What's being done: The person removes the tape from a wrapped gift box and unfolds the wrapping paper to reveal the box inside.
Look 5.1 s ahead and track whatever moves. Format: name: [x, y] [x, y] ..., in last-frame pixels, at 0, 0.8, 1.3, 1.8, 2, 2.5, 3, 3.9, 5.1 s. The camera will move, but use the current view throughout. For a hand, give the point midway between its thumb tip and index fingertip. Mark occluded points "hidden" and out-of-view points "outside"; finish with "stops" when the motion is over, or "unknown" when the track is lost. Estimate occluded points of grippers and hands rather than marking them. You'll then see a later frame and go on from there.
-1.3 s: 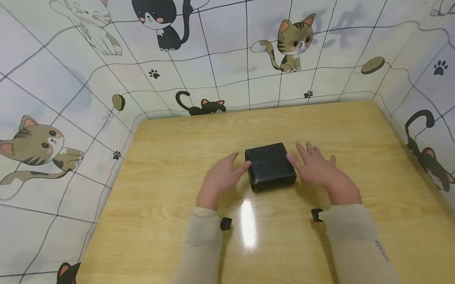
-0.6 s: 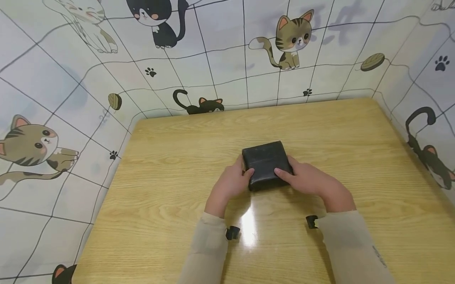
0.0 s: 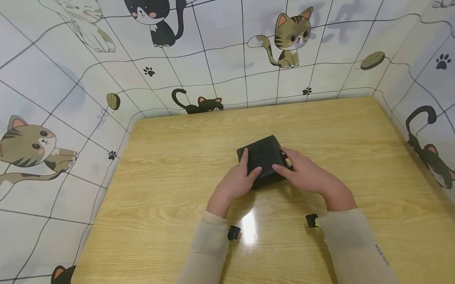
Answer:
gift box wrapped in black paper: [263, 162] [259, 160] [261, 166] [263, 166] [263, 166] [263, 162] [261, 167] [254, 166] [254, 167]
left hand: [256, 157] [256, 148] [246, 165] [256, 151] [255, 153] [251, 150] [246, 163] [246, 157] [246, 158]
right hand: [278, 156] [263, 155] [272, 161] [271, 161] [272, 161] [279, 154] [283, 151] [262, 160] [257, 154]

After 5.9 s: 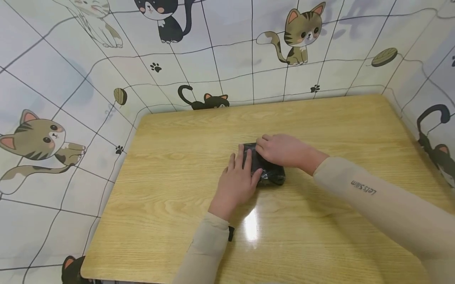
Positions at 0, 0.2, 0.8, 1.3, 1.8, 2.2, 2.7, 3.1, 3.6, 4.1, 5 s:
right hand: [267, 150] [269, 151] [265, 148] [263, 141] [263, 136] [265, 136] [269, 124] [270, 130] [273, 146] [267, 163] [267, 161]

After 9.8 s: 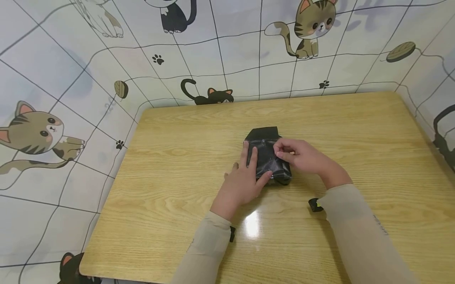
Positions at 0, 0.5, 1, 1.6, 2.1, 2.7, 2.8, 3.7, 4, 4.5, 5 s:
strip of clear tape: hidden hidden [273, 157] [276, 156] [281, 156] [284, 155] [284, 155] [289, 156] [290, 157] [292, 157] [289, 152]
right hand: [280, 156] [277, 156] [278, 158] [282, 155] [288, 154] [291, 154] [292, 154] [298, 153] [300, 154] [295, 152] [289, 150]

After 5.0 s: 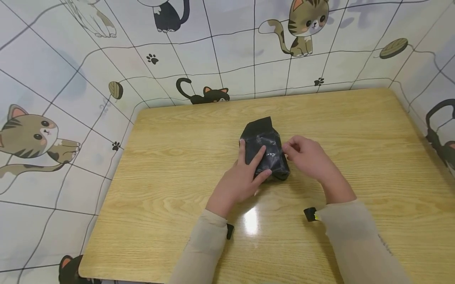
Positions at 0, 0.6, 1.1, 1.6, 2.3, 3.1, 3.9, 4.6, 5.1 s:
gift box wrapped in black paper: [264, 154] [265, 153] [265, 154] [266, 154] [266, 159] [249, 172] stops
left hand: [270, 158] [276, 162] [277, 163] [277, 155] [268, 146] [254, 172] [261, 171] [257, 172] [257, 171]
right hand: [285, 148] [287, 148] [300, 149] [302, 158] [280, 176] [269, 162] [262, 161] [263, 162] [267, 162]

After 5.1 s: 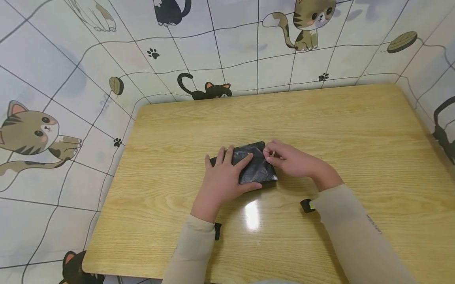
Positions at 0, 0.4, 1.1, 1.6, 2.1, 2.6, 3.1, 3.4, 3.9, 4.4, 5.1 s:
gift box wrapped in black paper: [250, 166] [251, 167] [260, 161] [265, 162] [271, 179] [271, 178] [271, 178] [271, 177] [271, 178] [271, 180] [274, 176]
left hand: [260, 169] [260, 169] [272, 162] [273, 164] [270, 170] [270, 169] [270, 169] [270, 169] [270, 169] [274, 172] [284, 175]
right hand: [271, 159] [275, 158] [281, 154] [281, 148] [266, 142] [266, 136] [268, 130] [266, 119] [268, 141] [273, 156] [285, 156]

